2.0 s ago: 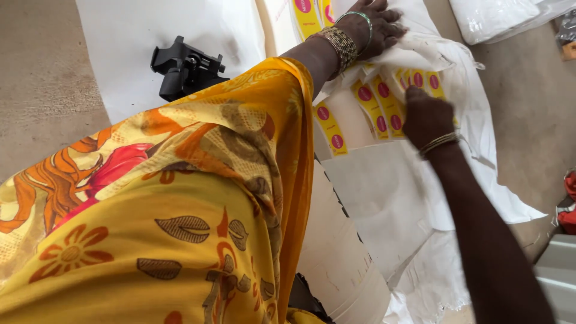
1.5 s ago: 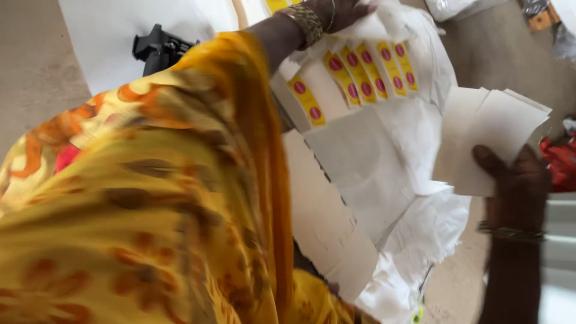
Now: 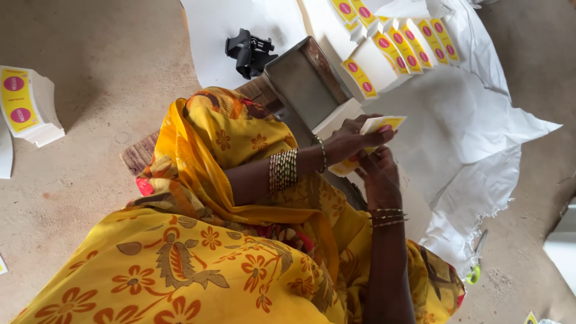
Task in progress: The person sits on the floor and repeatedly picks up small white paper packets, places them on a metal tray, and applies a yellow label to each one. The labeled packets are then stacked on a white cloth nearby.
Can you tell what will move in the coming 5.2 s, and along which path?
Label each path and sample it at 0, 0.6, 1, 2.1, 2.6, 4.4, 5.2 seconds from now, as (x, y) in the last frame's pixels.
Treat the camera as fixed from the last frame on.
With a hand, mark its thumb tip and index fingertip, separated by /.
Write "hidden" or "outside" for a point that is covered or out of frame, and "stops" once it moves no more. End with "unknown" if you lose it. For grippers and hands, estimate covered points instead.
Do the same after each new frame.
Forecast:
stack of yellow-printed paper blanks: (367, 142) (331, 68) (321, 72) (333, 98) (336, 116) (356, 107) (356, 107)
stack of yellow-printed paper blanks: (444, 40) (444, 40) (444, 40) (444, 40) (444, 40) (458, 35) (446, 32)
left hand: (388, 130)/(387, 119) (332, 68)/(341, 39) (312, 68)/(313, 52) (323, 102)/(323, 98) (337, 126)/(324, 121) (472, 4)/outside (452, 4)/outside
right hand: (366, 150)/(370, 142) (325, 76)/(333, 58) (324, 80)/(328, 67) (380, 127)/(385, 123) (379, 157)/(380, 154) (456, 68)/(454, 44) (437, 54)/(454, 40)

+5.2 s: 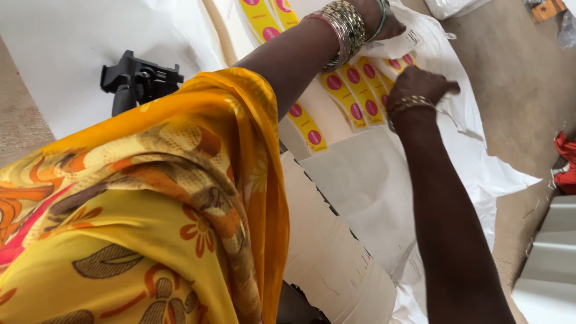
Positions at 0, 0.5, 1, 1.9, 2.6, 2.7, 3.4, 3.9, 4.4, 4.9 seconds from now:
stack of yellow-printed paper blanks: (407, 72) (470, 66) (476, 47) (412, 311) outside outside outside outside outside outside
single yellow-printed paper blank: hidden hidden hidden (383, 197) (356, 228) (356, 228) (356, 228) (364, 255) (373, 282) (374, 294)
left hand: (413, 38)/(408, 26) (395, 42)/(391, 16) unknown
right hand: (396, 97)/(416, 82) (425, 67)/(427, 67) (413, 73)/(416, 68) (373, 273)/(385, 259) (389, 241)/(349, 249) (384, 238)/(341, 241) (402, 216)/(398, 220) (394, 234)/(358, 235) (403, 296)/(391, 284) (403, 309)/(401, 305)

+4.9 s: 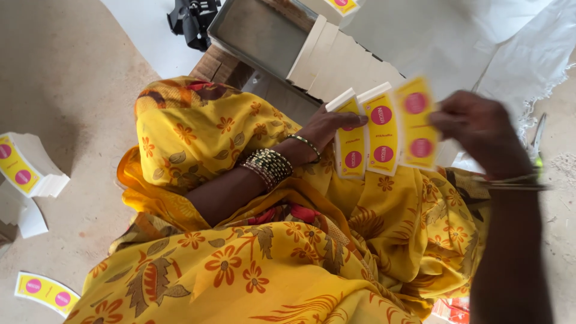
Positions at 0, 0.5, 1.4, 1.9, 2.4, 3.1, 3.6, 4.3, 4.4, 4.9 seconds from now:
stack of yellow-printed paper blanks: (368, 134) (368, 126) (355, 83) (358, 85) (330, 66) (352, 77) (362, 75) (351, 81) stops
single yellow-printed paper blank: (418, 124) (388, 125) hidden hidden hidden hidden hidden hidden hidden hidden
left hand: (360, 119)/(364, 122) (361, 111)/(359, 113) (352, 95)/(352, 72) (330, 59)/(343, 68) (328, 58)/(330, 50) (341, 79)/(342, 56) (328, 86)/(335, 66) (336, 81)/(345, 60) (337, 81)/(345, 62) (344, 91)/(346, 68)
right hand: (439, 115)/(439, 116) (379, 127)/(374, 116) (330, 109)/(373, 88) (374, 82)/(377, 71) (328, 101)/(334, 99) (364, 93)/(375, 73) (367, 87)/(384, 57) (353, 101)/(368, 61) (359, 99)/(370, 69) (363, 97)/(375, 86)

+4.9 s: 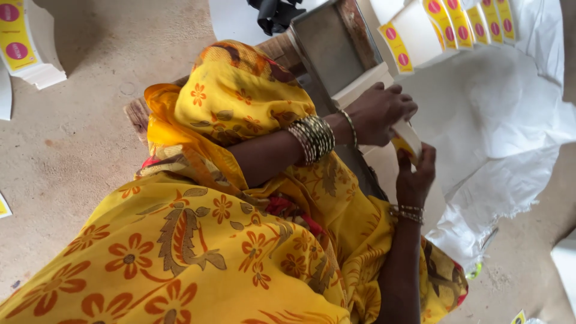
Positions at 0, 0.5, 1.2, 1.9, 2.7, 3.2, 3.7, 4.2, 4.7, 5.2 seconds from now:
stack of yellow-printed paper blanks: (403, 133) (387, 48) (371, 65) (361, 63) (363, 72) (367, 72) (364, 72) (365, 72) (360, 68) (360, 69)
left hand: (395, 140)/(408, 122) (372, 68)/(379, 59) (371, 80)/(360, 69) (367, 76)/(349, 58) (364, 78)/(355, 66) (366, 80)/(360, 70) (365, 79)/(359, 70) (363, 79)/(360, 70) (360, 77)/(359, 71) (363, 78)/(355, 68)
right hand: (400, 150)/(413, 146) (413, 122)/(454, 104) (423, 134)/(448, 126) (434, 143)/(442, 141) (406, 118)/(410, 116) (402, 113)/(405, 111) (393, 97)/(398, 96) (389, 81)/(392, 83) (379, 59)/(384, 59) (406, 104)/(408, 109)

